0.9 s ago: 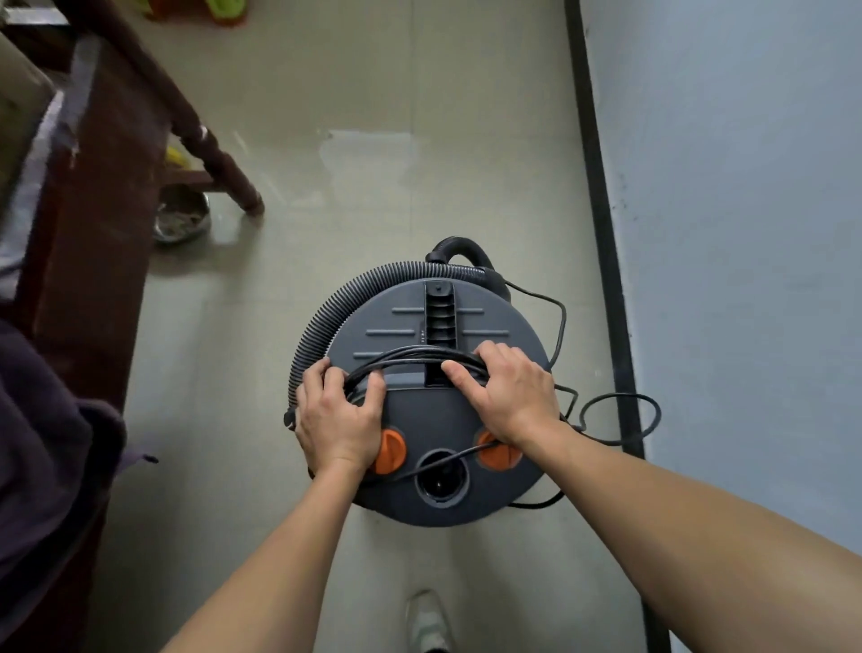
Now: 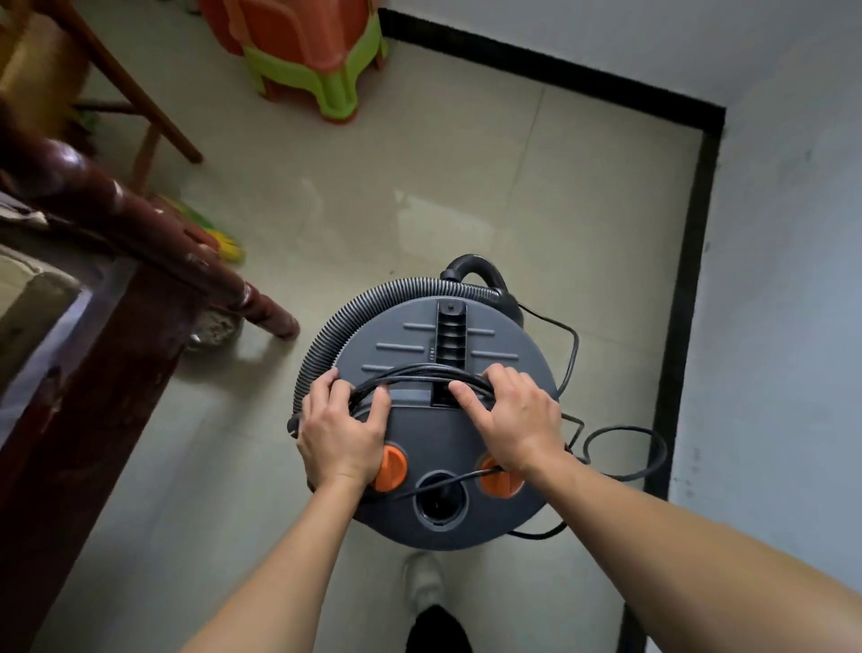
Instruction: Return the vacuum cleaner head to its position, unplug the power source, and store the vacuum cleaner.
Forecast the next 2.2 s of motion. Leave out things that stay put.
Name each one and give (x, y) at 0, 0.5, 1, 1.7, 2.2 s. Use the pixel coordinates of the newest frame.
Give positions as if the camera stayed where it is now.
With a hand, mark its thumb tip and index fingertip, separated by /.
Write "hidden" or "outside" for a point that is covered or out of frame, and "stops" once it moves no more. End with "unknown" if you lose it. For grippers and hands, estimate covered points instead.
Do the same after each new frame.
gray canister vacuum cleaner: (439, 415) (437, 233) (334, 112) (146, 46) (93, 35)
left hand: (378, 389)/(361, 399) (386, 234)/(375, 266) (281, 117)/(284, 165) (100, 67)/(124, 116) (52, 63)/(78, 108)
right hand: (457, 384)/(483, 391) (447, 198)/(471, 214) (322, 71)/(352, 87) (116, 3)/(158, 14) outside/(112, 12)

